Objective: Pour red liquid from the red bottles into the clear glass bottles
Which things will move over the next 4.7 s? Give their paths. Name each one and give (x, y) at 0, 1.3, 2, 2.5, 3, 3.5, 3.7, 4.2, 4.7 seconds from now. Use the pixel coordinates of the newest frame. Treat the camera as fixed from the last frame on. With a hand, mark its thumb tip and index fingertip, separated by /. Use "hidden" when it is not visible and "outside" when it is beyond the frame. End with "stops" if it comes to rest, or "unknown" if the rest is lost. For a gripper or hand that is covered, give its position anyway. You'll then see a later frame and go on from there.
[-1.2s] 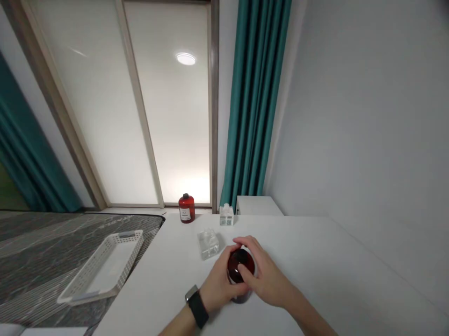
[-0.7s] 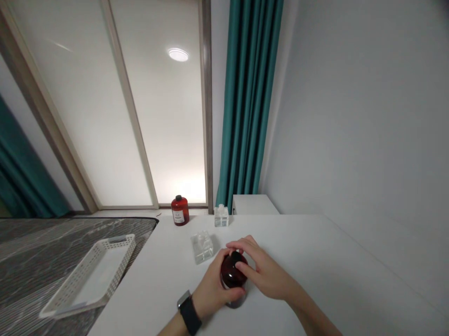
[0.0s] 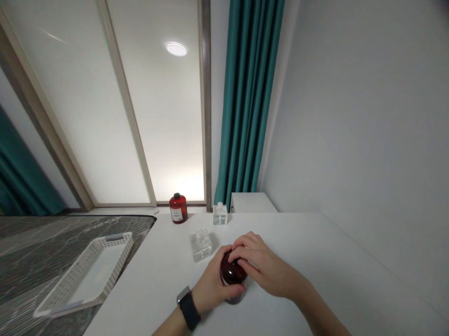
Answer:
red bottle with white label: (233, 274) (232, 267) (232, 260) (232, 259) (233, 252) (233, 248) (230, 247) (230, 243) (228, 242)
square clear glass bottle: (201, 245) (201, 245) (201, 245) (201, 245) (201, 245) (202, 244) (200, 245) (202, 255) (204, 259)
clear bottle top with white stem: (200, 235) (200, 235) (200, 235) (200, 235) (200, 235) (202, 233) (200, 235) (201, 245) (203, 249)
left hand: (242, 289)/(239, 249) (236, 284)/(231, 245) (234, 275)/(228, 241) (230, 269)/(228, 240) (199, 243)/(202, 231) (202, 250)/(197, 232) (202, 251)/(198, 232) (201, 265)/(200, 240) (202, 270)/(201, 244)
right hand: (242, 261)/(228, 267) (258, 241)/(258, 240) (262, 244)/(261, 235) (237, 273)/(243, 234) (240, 261)/(239, 238) (238, 260)/(245, 234) (227, 259)/(238, 233) (230, 250)/(234, 231) (248, 241)/(248, 247)

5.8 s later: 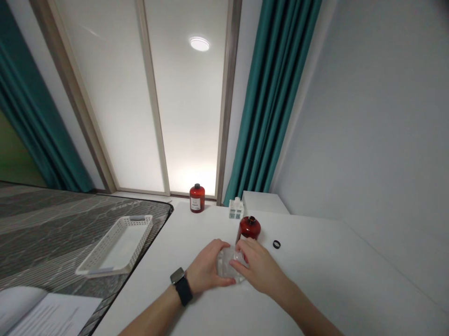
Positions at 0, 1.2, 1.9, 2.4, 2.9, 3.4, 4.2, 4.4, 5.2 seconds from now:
square clear glass bottle: (229, 265) (237, 271) stops
left hand: (233, 282)/(232, 250) (234, 292)/(235, 256) (235, 291)/(237, 257) stops
right hand: (234, 261)/(236, 257) (246, 267)/(240, 250) (238, 273)/(233, 245) (244, 271)/(238, 245) (242, 266)/(244, 236) (246, 278)/(244, 247) (241, 270)/(239, 242) (243, 271)/(242, 240) (244, 268)/(242, 236)

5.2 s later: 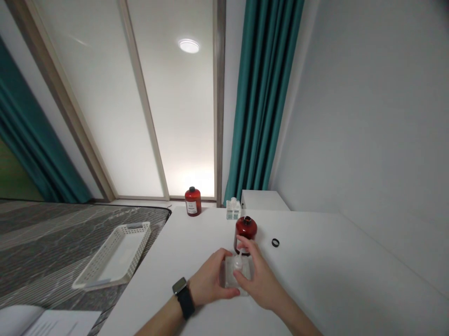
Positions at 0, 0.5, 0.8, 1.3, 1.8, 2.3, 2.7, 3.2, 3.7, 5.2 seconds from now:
clear bottle top with white stem: (239, 262) (240, 262) (239, 259) (240, 259) (243, 255) (251, 249) (257, 250) stops
right hand: (241, 271)/(238, 238) (244, 269)/(245, 240) (242, 268)/(243, 239) (240, 268)/(243, 240) (243, 261)/(243, 240) (254, 248)/(257, 242) (260, 247)/(263, 244) (261, 247)/(265, 244) stops

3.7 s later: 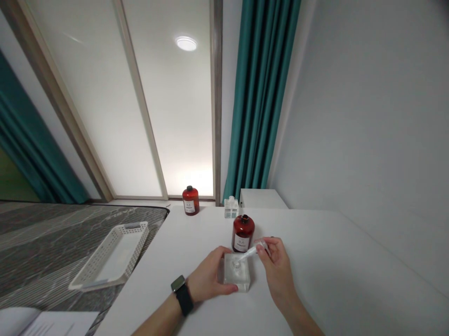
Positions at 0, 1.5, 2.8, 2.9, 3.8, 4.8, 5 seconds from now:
clear bottle top with white stem: (254, 249) (256, 250) (290, 251) (292, 247) (280, 243) (282, 249) (284, 247)
right hand: (258, 245)/(263, 244) (259, 245)/(264, 245) (294, 251)/(296, 255) (295, 247)/(299, 250) (280, 244)/(280, 243) (283, 253)/(280, 240) (285, 251)/(284, 241)

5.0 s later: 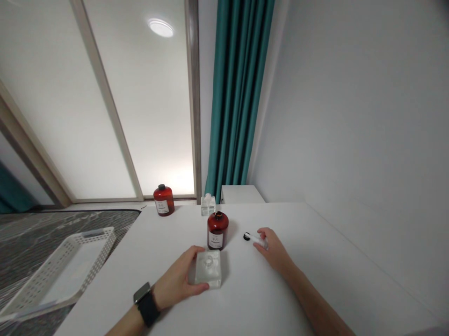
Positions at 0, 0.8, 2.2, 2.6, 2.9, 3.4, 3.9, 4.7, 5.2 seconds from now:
clear bottle top with white stem: (257, 239) (260, 231) (263, 234) (242, 234) (243, 230) (260, 231) (263, 243) stops
right hand: (258, 243)/(258, 234) (260, 232)/(260, 223) (263, 238)/(260, 231) (245, 237)/(242, 234) (246, 233)/(241, 231) (259, 232)/(259, 229) (266, 247)/(266, 244) stops

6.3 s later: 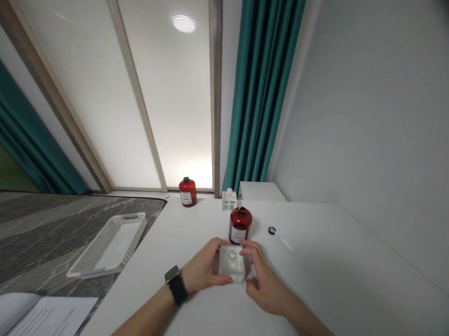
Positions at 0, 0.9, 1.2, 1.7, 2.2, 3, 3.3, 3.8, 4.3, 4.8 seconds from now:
red bottle with white label: (240, 226) (240, 226) (239, 226) (229, 225) (220, 235) (219, 242) (222, 244) (227, 248) stops
square clear glass bottle: (232, 263) (240, 263) (240, 263) (241, 262) (246, 257) (256, 248) (259, 247) (258, 244) (260, 246) (260, 249)
left hand: (229, 283)/(229, 249) (226, 239)/(229, 225) (245, 234)/(241, 206) (235, 228)/(230, 205) (224, 240)/(219, 214) (226, 253)/(222, 225) (228, 258)/(224, 227) (234, 268)/(233, 233) (231, 269)/(228, 232) (229, 264)/(230, 230)
right hand: (253, 283)/(240, 257) (252, 279)/(246, 252) (244, 279)/(244, 248) (244, 279)/(243, 242) (250, 270)/(249, 240) (253, 261)/(260, 233) (260, 260)/(262, 228) (261, 260)/(261, 224) stops

